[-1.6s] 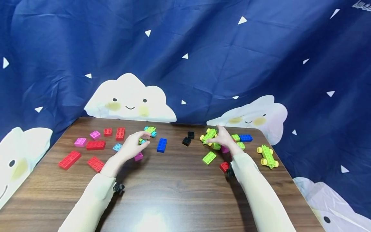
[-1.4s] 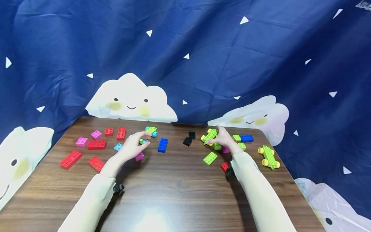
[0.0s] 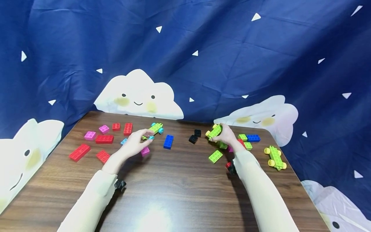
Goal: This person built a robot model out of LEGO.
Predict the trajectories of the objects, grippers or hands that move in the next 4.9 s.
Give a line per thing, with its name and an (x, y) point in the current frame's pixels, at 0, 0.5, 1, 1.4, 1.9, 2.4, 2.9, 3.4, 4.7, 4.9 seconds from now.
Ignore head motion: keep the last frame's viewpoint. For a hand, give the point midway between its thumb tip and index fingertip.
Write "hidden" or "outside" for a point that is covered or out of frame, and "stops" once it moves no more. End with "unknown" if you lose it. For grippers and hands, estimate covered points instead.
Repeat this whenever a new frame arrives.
lime green car base with yellow wheels: (215, 133) (206, 128) (184, 137) (172, 149) (163, 160) (156, 167) (153, 172) stops
left hand: (157, 136) (158, 137) (161, 140) (164, 148) (163, 157) (157, 163) (156, 169) (155, 171) stops
right hand: (220, 131) (211, 127) (189, 136) (177, 147) (168, 158) (160, 165) (157, 170) (156, 171) (159, 172) unknown

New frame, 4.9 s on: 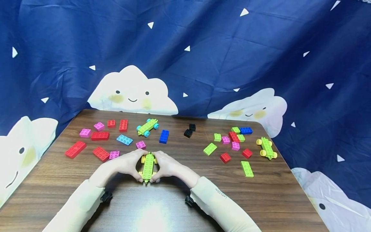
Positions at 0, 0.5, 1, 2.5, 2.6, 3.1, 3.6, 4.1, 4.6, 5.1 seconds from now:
pink square brick: (141, 145) (141, 145) (141, 145) (141, 145) (141, 145) (142, 143) (148, 142) (148, 146) (148, 151) (148, 154)
left hand: (150, 166) (151, 166) (149, 160) (145, 146) (145, 146) (146, 144) (151, 142) (152, 146) (151, 151) (151, 154)

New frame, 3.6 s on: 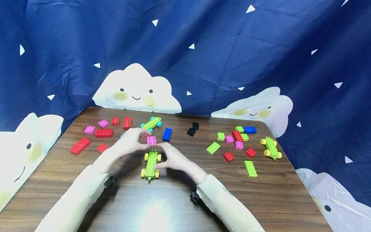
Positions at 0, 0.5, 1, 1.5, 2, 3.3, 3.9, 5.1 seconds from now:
pink square brick: (151, 140) (151, 144) (151, 149) (151, 152) (152, 154) (152, 157) stops
left hand: (154, 140) (155, 144) (154, 149) (154, 152) (154, 154) (155, 157) stops
right hand: (159, 155) (160, 145) (158, 147) (158, 152) (159, 154) (159, 156) stops

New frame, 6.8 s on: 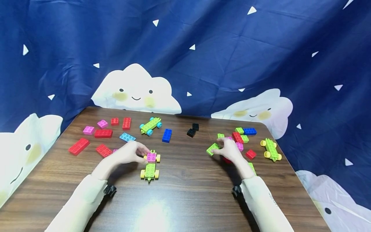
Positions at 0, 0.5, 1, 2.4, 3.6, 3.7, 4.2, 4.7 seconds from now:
lime green rectangular plate: (213, 150) (213, 149) (213, 149) (195, 141) (157, 146) (156, 146) (154, 149) (153, 150)
left hand: (153, 158) (153, 157) (154, 158) (156, 151) (160, 144) (160, 145) (159, 148) (158, 149)
right hand: (219, 145) (219, 147) (218, 149) (200, 141) (162, 145) (161, 146) (161, 147) (160, 149)

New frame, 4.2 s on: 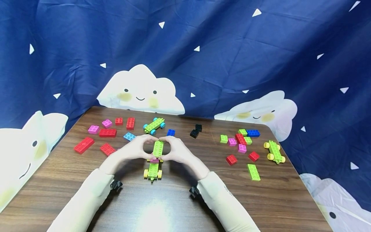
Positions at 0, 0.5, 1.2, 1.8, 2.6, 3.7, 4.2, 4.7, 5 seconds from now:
lime green rectangular plate: (158, 149) (157, 150) (155, 156) stops
left hand: (162, 148) (161, 149) (159, 156) (158, 160) stops
right hand: (164, 147) (164, 149) (161, 156) stops

